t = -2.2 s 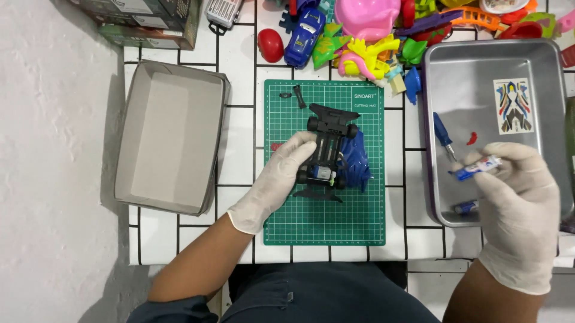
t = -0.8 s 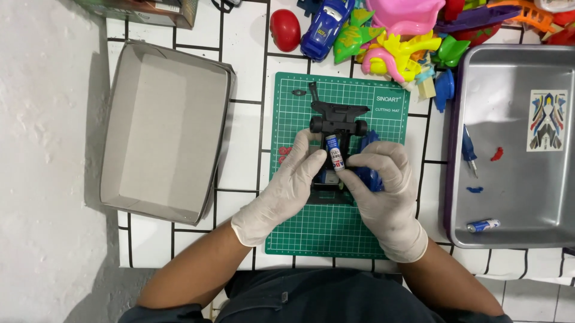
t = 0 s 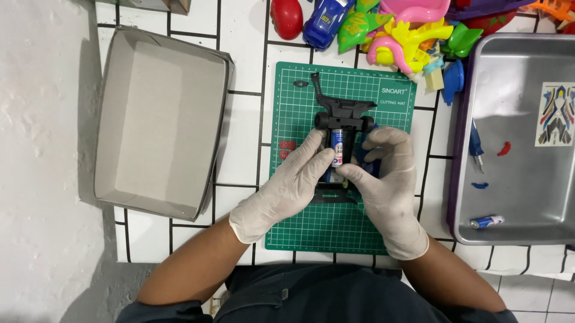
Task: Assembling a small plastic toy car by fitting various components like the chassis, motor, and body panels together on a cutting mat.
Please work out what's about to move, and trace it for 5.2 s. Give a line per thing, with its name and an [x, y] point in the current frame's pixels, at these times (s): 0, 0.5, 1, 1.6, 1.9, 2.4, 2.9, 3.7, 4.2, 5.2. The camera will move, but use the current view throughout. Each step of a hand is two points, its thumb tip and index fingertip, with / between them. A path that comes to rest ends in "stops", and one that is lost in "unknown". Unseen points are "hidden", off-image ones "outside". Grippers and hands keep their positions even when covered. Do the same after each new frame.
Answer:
black toy car chassis: [341, 149] [341, 147] [348, 158] [355, 168] [351, 162] [346, 164] [356, 170] [360, 184] [355, 192] [349, 186]
blue and white AA battery: [337, 148] [337, 145] [343, 154] [349, 160] [345, 156] [341, 158] [349, 166] [353, 181] [350, 184] [344, 184]
blue and white AA battery: [487, 222] [487, 222] [487, 222] [487, 222] [483, 225] [467, 210] [387, 175] [365, 183] [361, 183] [355, 184]
left hand: [329, 152]/[331, 127] [337, 157]/[346, 132] [346, 162]/[358, 144] [355, 175]/[366, 154] [352, 171]/[358, 148] [346, 173]/[356, 146] [353, 181]/[364, 160] [366, 198]/[373, 162] [365, 201]/[367, 180] [360, 202]/[364, 185]
right hand: [335, 171]/[373, 141] [332, 166]/[371, 119] [326, 182]/[352, 127] [522, 213]/[526, 219] [486, 219]/[505, 218] [470, 222]/[466, 206] [387, 176]/[407, 169] [361, 186]/[390, 186] [365, 182]/[368, 161] [360, 167]/[370, 162]

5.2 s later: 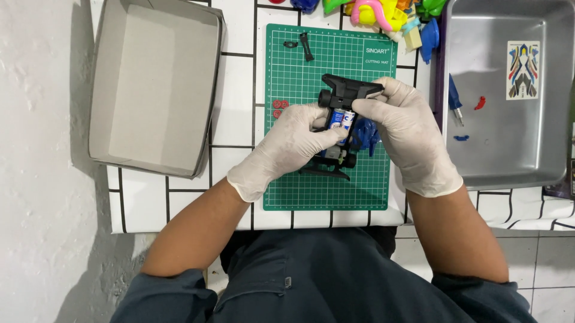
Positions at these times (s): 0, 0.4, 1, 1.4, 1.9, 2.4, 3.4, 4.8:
black toy car chassis: [341, 124] [340, 124] [340, 122] [341, 123] [338, 108] [338, 107] [337, 101] [293, 73]
blue and white AA battery: [336, 120] [336, 121] [334, 118] [337, 118] [333, 101] [334, 104] [336, 102] [482, 156]
blue and white AA battery: [347, 123] [347, 124] [345, 120] [347, 121] [344, 104] [346, 105] [360, 115] [493, 160]
left hand: [352, 134]/[355, 121] [352, 134]/[354, 123] [352, 131]/[355, 119] [351, 132]/[352, 119] [345, 110]/[345, 94] [333, 102]/[349, 85] [332, 91]/[350, 81] [281, 65]/[281, 86]
right hand: [350, 106]/[359, 99] [350, 106]/[357, 98] [347, 103]/[354, 95] [351, 102]/[354, 95] [346, 116]/[352, 88] [338, 119]/[352, 91] [328, 110]/[335, 109] [475, 163]/[479, 145]

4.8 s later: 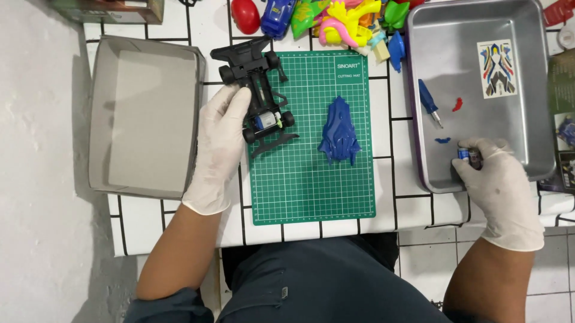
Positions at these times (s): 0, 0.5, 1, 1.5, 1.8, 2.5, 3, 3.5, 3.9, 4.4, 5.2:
black toy car chassis: [258, 97] [301, 132] stops
small blue plastic piece: [442, 140] [442, 140] [454, 132] [377, 142] [361, 143] [315, 117] [316, 130] hidden hidden hidden hidden
blue toy car body shell: [339, 132] [339, 132] [339, 132] [339, 132] [339, 132] [347, 129] [358, 165] [364, 187] [370, 192] [370, 193] [370, 213]
left hand: [247, 91]/[248, 110] [298, 125]/[295, 130] [293, 122]/[283, 134] [348, 137]/[337, 134] [355, 144]/[358, 130] [319, 125]/[312, 117] [321, 146]/[311, 115] [340, 184]/[340, 137] [341, 191]/[346, 162] [345, 192]/[344, 141] [341, 218]/[355, 162]
right hand: [459, 164]/[462, 145] [454, 152]/[456, 134] [461, 141]/[465, 139] [378, 142]/[386, 146] [363, 144]/[370, 132] [339, 158]/[360, 114] [355, 207]/[363, 146] [371, 220]/[379, 174] [374, 220]/[385, 177] [373, 221]/[386, 181] [381, 246]/[391, 200]

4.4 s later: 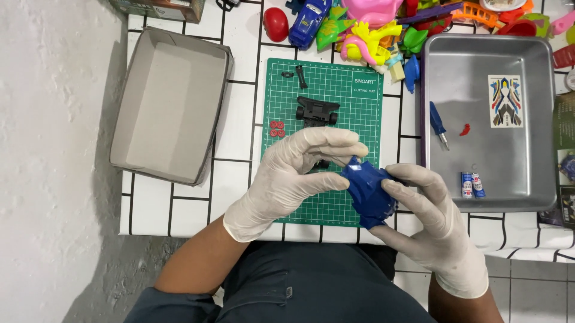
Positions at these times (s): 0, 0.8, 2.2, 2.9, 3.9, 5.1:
small blue plastic piece: hidden hidden [347, 206] hidden [322, 146] hidden
blue toy car body shell: [370, 192] [368, 208] [368, 232] [360, 223] [359, 202] [357, 189]
left hand: [347, 184]/[352, 138] [342, 204]/[359, 155] [346, 233]/[358, 168] [343, 226]/[356, 168] [334, 154]/[335, 141] [339, 166]/[347, 155]
right hand: [370, 224]/[386, 184] [375, 246]/[389, 200] [380, 270]/[382, 210] [363, 260]/[380, 206] [366, 246]/[371, 189] [371, 231]/[365, 173]

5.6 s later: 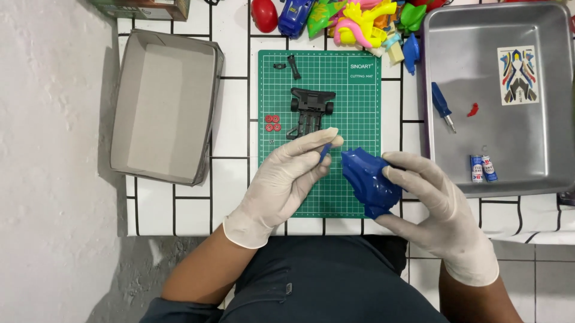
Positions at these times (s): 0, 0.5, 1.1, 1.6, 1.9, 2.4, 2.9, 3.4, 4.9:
blue toy car body shell: [370, 182] [358, 182] [355, 184] [358, 188] [364, 189] [369, 194] [368, 195] [368, 195] [365, 200]
left hand: [319, 157]/[332, 134] [322, 160]/[334, 142] [322, 164]/[331, 145] [323, 171]/[334, 153] [320, 170]/[332, 149] [323, 176]/[333, 157] [323, 177]/[334, 160] [324, 179]/[334, 159] [328, 193]/[328, 159]
right hand: [376, 216]/[387, 172] [365, 216]/[377, 176] [362, 215]/[374, 179] [371, 216]/[376, 183] [380, 217]/[382, 186] [390, 230]/[390, 189] [390, 229]/[390, 185] [391, 233]/[390, 185] [382, 238]/[393, 198]

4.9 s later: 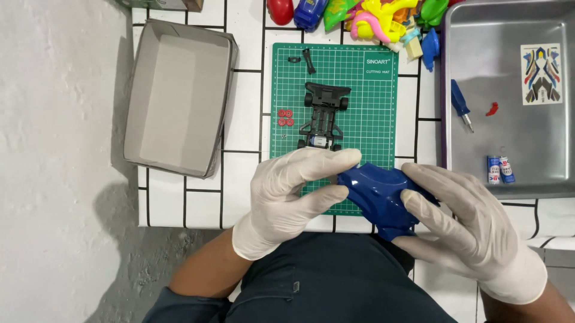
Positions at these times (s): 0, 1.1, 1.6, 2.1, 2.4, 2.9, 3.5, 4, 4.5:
blue toy car body shell: [381, 198] [381, 198] [385, 198] [385, 189] [381, 178] [371, 199] [369, 206] [378, 203] [377, 207]
left hand: [345, 189]/[346, 155] [351, 182]/[360, 153] [355, 185]/[368, 159] [357, 187]/[371, 155] [362, 183]/[369, 156] [363, 202]/[381, 175] [360, 193]/[371, 177] [369, 196]/[377, 183] [368, 195]/[376, 176]
right hand: [395, 237]/[410, 196] [394, 243]/[406, 191] [397, 238]/[411, 193] [385, 214]/[408, 193] [397, 231]/[416, 177] [384, 202]/[380, 176] [386, 202]/[389, 185] [396, 197]/[392, 187] [404, 201]/[398, 180]

